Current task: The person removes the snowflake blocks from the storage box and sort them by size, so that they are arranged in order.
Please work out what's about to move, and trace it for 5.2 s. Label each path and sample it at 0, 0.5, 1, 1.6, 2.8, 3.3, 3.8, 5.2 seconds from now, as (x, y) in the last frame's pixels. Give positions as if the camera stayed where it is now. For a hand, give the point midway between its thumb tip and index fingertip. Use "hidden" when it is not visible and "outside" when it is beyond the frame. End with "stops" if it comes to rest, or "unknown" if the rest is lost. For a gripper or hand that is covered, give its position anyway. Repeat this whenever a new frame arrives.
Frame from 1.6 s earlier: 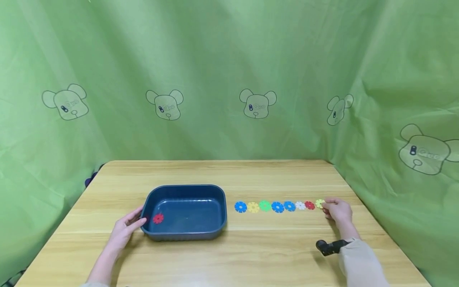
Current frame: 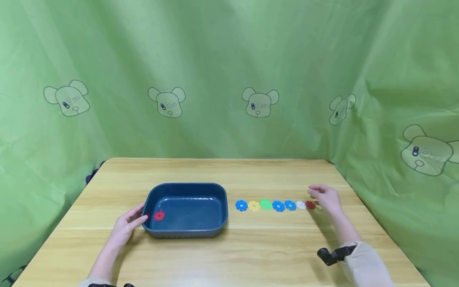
pinkish-red snowflake block: (159, 216) (159, 216) (159, 216) (159, 216) (159, 216) (162, 215) (178, 208) (255, 187)
right hand: (318, 187) (277, 174) (233, 180) (193, 191) (171, 214) (178, 212) (191, 205) (266, 185)

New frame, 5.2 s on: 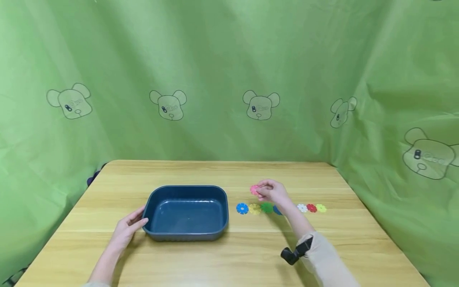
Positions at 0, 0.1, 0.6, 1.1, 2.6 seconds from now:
pinkish-red snowflake block: (256, 190) (265, 190) (303, 196) (329, 203) (331, 208)
right hand: (267, 188) (276, 187) (313, 193) (340, 200) (345, 207)

